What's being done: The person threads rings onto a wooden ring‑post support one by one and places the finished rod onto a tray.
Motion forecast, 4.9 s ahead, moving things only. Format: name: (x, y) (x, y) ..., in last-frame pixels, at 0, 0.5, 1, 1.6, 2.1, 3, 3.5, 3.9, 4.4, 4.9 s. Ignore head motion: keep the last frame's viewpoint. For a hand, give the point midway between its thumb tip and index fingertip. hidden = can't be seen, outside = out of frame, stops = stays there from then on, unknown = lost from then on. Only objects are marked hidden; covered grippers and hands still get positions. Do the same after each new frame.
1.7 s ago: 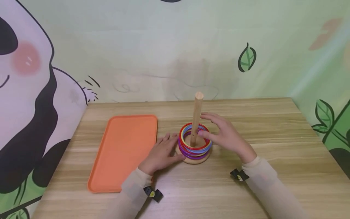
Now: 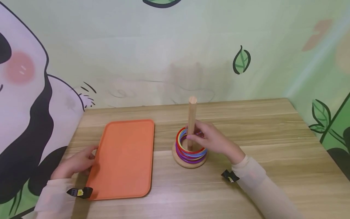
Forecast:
wooden ring post with colored rings: (191, 139) (191, 139) (190, 140) (193, 135) (193, 131) (200, 124) (199, 123) (200, 125) (193, 128) (193, 131)
orange plastic tray: (124, 158) (123, 158) (123, 158) (124, 158) (127, 157) (147, 154) (159, 153) (172, 154) (186, 153) (194, 154)
left hand: (103, 150) (102, 149) (103, 150) (103, 149) (107, 148) (124, 146) (136, 145) (147, 145) (159, 144) (165, 145)
right hand: (184, 132) (184, 131) (184, 131) (185, 125) (186, 120) (192, 114) (191, 114) (191, 115) (186, 118) (185, 120)

